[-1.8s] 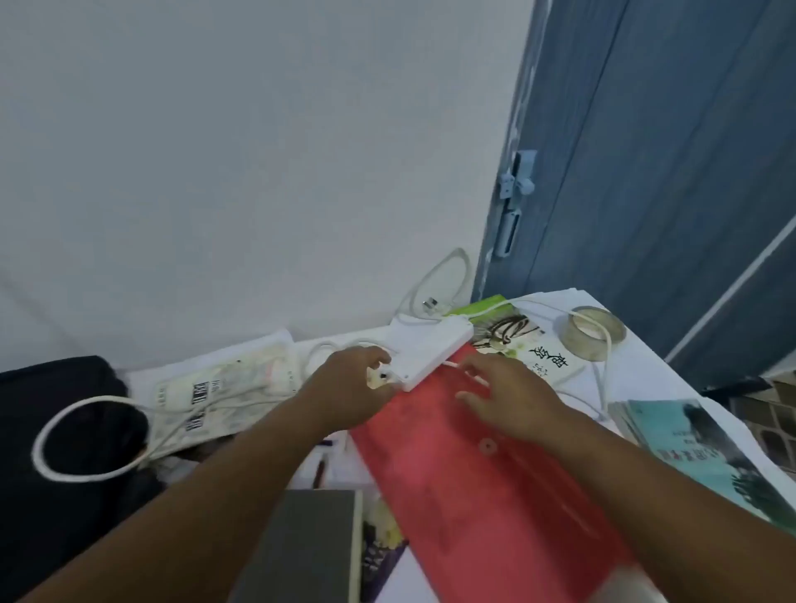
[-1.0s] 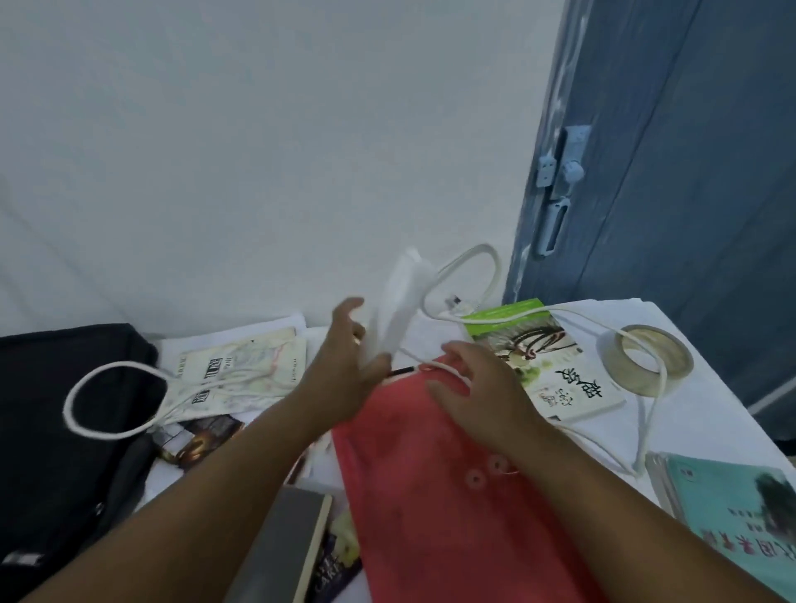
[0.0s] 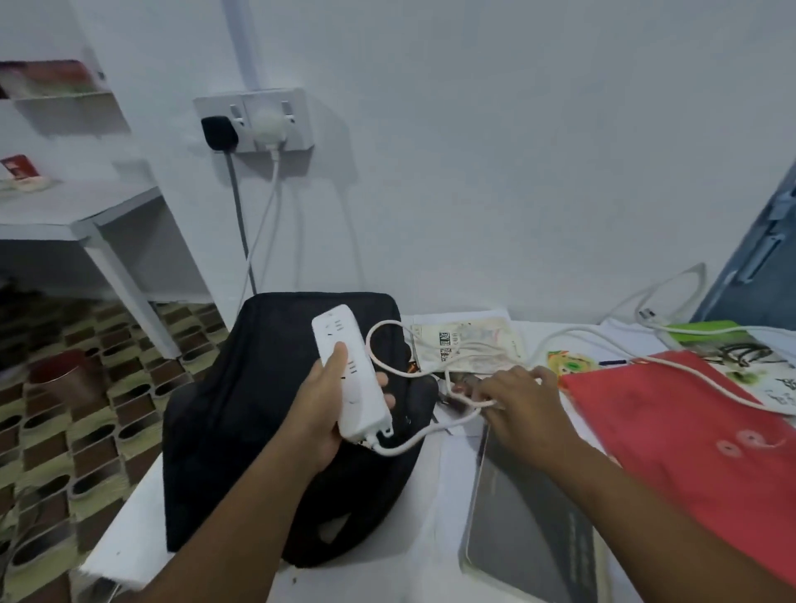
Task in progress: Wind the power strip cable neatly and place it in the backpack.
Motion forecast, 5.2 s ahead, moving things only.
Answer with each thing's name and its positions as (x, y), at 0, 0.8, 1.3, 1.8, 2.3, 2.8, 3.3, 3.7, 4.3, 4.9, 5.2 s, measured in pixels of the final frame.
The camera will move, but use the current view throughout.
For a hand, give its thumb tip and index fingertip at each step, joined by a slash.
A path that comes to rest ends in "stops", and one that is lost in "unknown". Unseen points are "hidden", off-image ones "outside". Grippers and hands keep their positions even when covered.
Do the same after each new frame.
white power strip with cable: (351, 373) (378, 335) (344, 360) (386, 397) (391, 350) (386, 333) (419, 327) (408, 339) (431, 380) (405, 344) (397, 339)
left hand: (341, 343)/(361, 355) (384, 328)/(380, 312) (327, 351)/(328, 335) (386, 418)/(394, 380) (412, 336)/(414, 334) (359, 290)/(405, 321) (402, 340)/(408, 345) (399, 347)/(402, 353) (407, 383)/(401, 379) (394, 342)/(401, 346) (378, 325)/(391, 347)
right hand: (487, 413)/(476, 408) (514, 373)/(499, 323) (482, 348)/(482, 366) (449, 313)/(456, 331) (441, 349)/(446, 328) (372, 378)/(387, 325) (432, 332)/(431, 325) (424, 380)/(429, 367) (436, 351)/(457, 346) (428, 350)/(399, 343) (411, 344)/(390, 318)

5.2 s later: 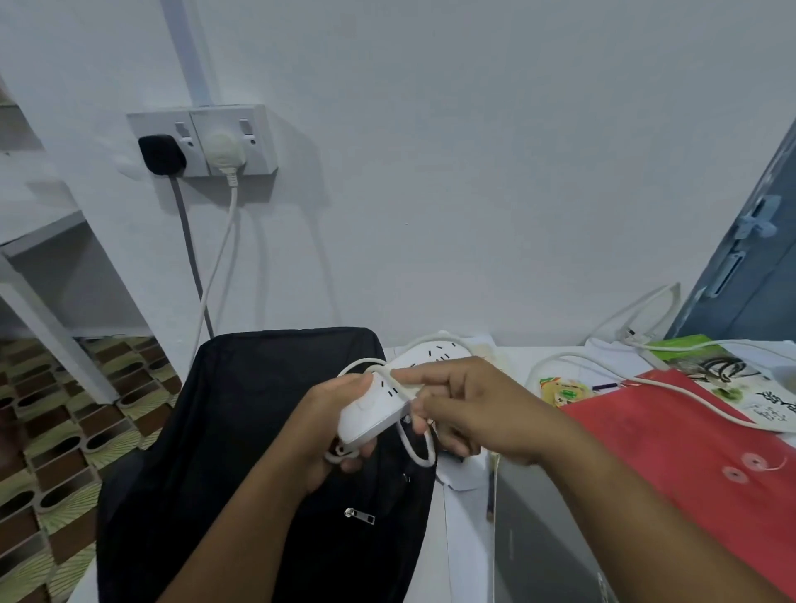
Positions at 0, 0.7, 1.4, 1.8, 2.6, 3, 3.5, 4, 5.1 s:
white power strip with cable: (398, 395) (378, 351) (450, 473) (436, 458) (383, 350) (390, 360) (436, 483) (395, 407) (414, 429)
left hand: (372, 378)/(388, 403) (348, 344)/(356, 362) (422, 445)/(417, 442) (421, 450)/(409, 432) (352, 329)/(353, 372) (351, 341)/(357, 375) (422, 434)/(398, 430) (379, 377)/(370, 392) (382, 394)/(355, 413)
right hand: (418, 403)/(390, 373) (450, 369)/(437, 377) (442, 432)/(459, 428) (415, 404)/(410, 361) (404, 406)/(399, 415) (405, 412)/(414, 435) (405, 417)/(455, 389) (436, 388)/(400, 365) (458, 383)/(487, 397)

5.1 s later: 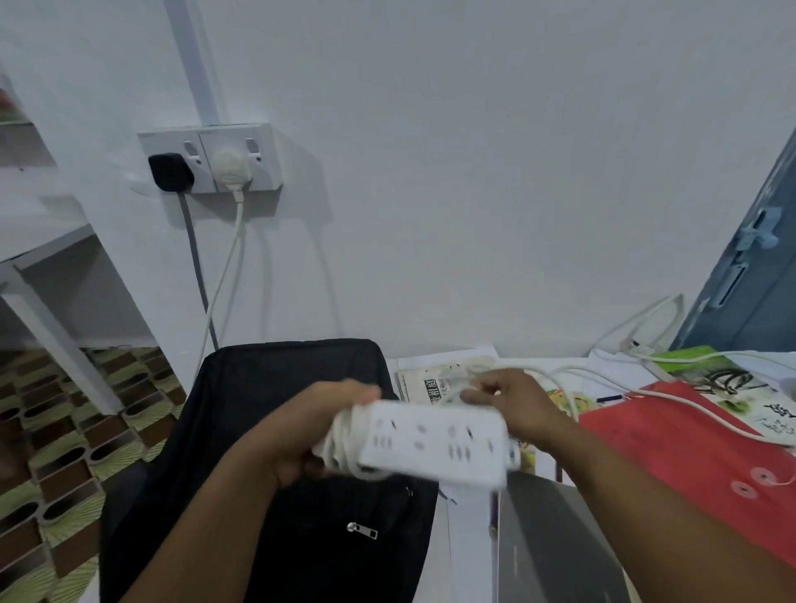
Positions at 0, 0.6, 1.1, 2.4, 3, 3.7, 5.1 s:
white power strip with cable: (417, 443) (396, 403) (406, 379) (418, 450) (384, 375) (419, 441) (426, 447)
left hand: (384, 407)/(357, 427) (369, 363)/(380, 387) (361, 360)/(379, 388) (414, 443)/(416, 432) (369, 362)/(364, 382) (397, 415)/(393, 413) (400, 422)/(402, 412)
right hand: (460, 396)/(490, 410) (426, 369)/(426, 387) (416, 442)/(403, 441) (409, 405)/(415, 403) (407, 420)/(368, 390) (435, 405)/(460, 382) (433, 420)/(460, 406)

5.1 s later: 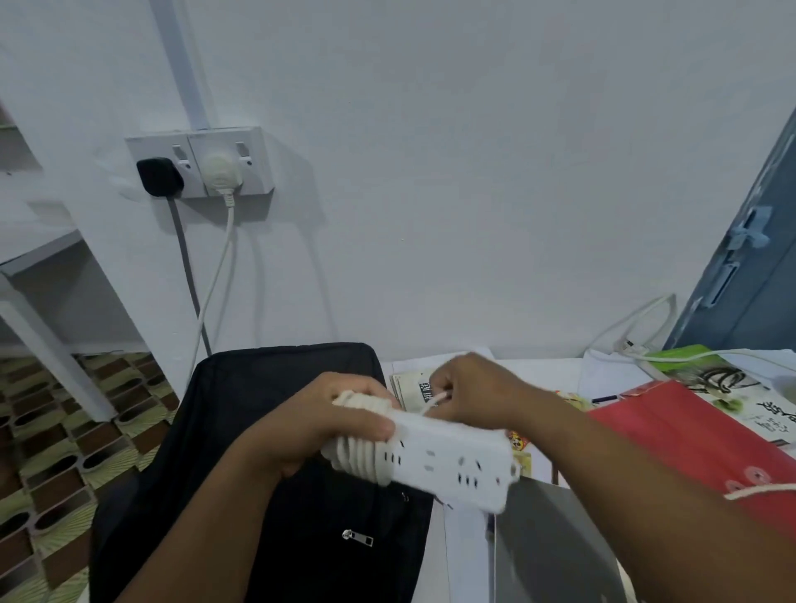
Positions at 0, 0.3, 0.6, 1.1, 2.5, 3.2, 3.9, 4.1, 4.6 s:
white power strip with cable: (420, 453) (415, 424) (381, 407) (371, 377) (381, 385) (382, 393) (403, 440) (386, 412) (393, 399)
left hand: (393, 429)/(395, 418) (417, 410)/(410, 396) (377, 379)/(383, 386) (349, 363)/(360, 389) (369, 372)/(395, 403) (377, 386)/(383, 406) (425, 407)/(425, 407) (385, 376)/(391, 395) (387, 373)/(399, 392)
right hand: (427, 425)/(454, 411) (403, 383)/(425, 383) (411, 383)/(389, 388) (428, 408)/(391, 393) (425, 405)/(387, 371) (420, 418)/(467, 447) (394, 373)/(392, 363) (420, 377)/(409, 378) (424, 408)/(404, 397)

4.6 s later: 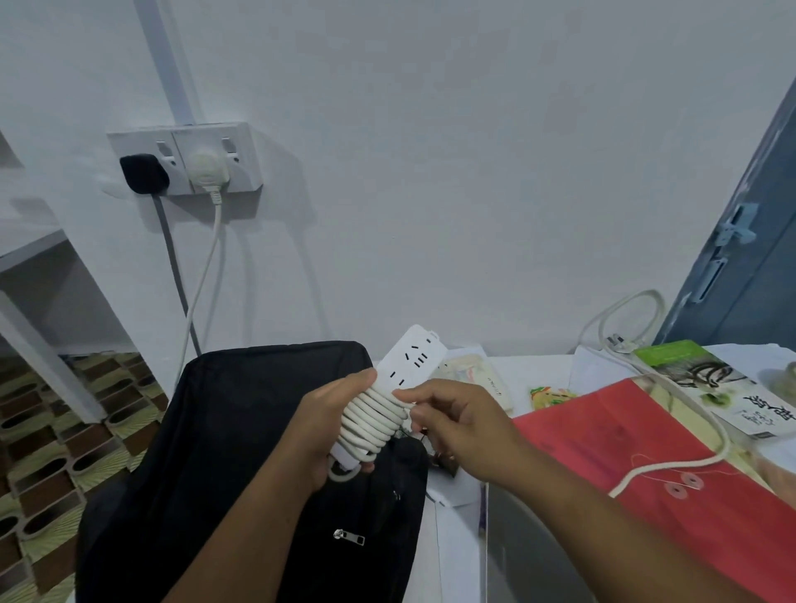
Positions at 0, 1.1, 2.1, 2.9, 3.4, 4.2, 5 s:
white power strip with cable: (383, 398) (391, 427) (381, 389) (398, 427) (393, 396) (362, 381) (404, 464)
left hand: (377, 372)/(389, 391) (407, 399)/(410, 403) (386, 370)/(387, 396) (417, 417)/(418, 396) (390, 365)/(403, 377) (345, 354)/(368, 369) (436, 453)/(426, 443)
right hand: (414, 407)/(394, 396) (415, 376)/(398, 397) (413, 409)/(441, 438) (419, 379)/(426, 394) (405, 380)/(376, 380) (398, 379)/(419, 379) (443, 430)/(429, 398)

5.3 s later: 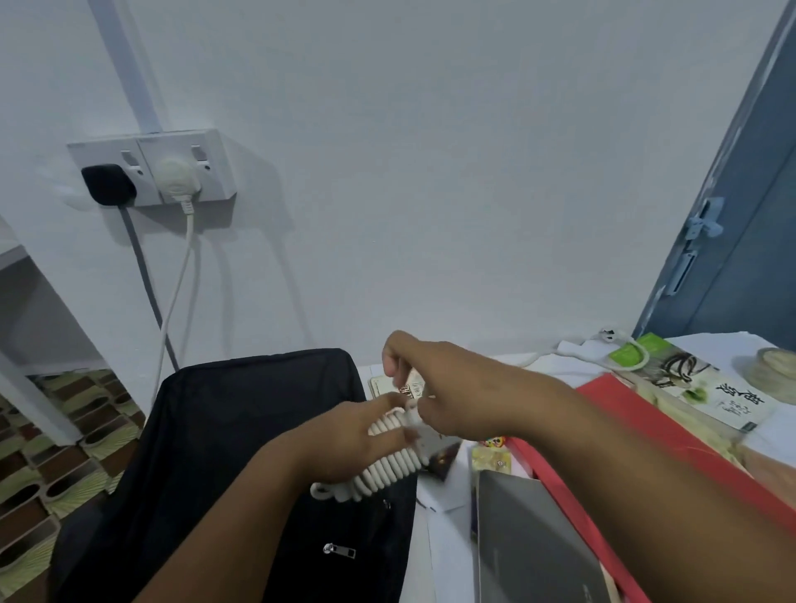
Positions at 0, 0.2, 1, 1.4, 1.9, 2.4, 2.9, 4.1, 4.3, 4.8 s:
white power strip with cable: (392, 454) (391, 423) (370, 416) (364, 411) (388, 458) (372, 433) (352, 409) (383, 443) (358, 410) (364, 433)
left hand: (418, 426)/(419, 405) (401, 413)/(395, 389) (364, 374)/(378, 390) (362, 372)/(376, 396) (423, 442)/(407, 442) (394, 391)/(398, 383) (342, 363)/(373, 395) (416, 410)/(415, 395) (373, 368)/(380, 370) (363, 382)/(391, 414)
right hand: (426, 399)/(393, 379) (432, 387)/(417, 385) (398, 403)/(386, 385) (411, 419)/(461, 442) (429, 409)/(412, 366) (412, 384)/(382, 364) (428, 373)/(393, 369) (402, 373)/(387, 384) (396, 370)/(374, 351) (424, 390)/(400, 388)

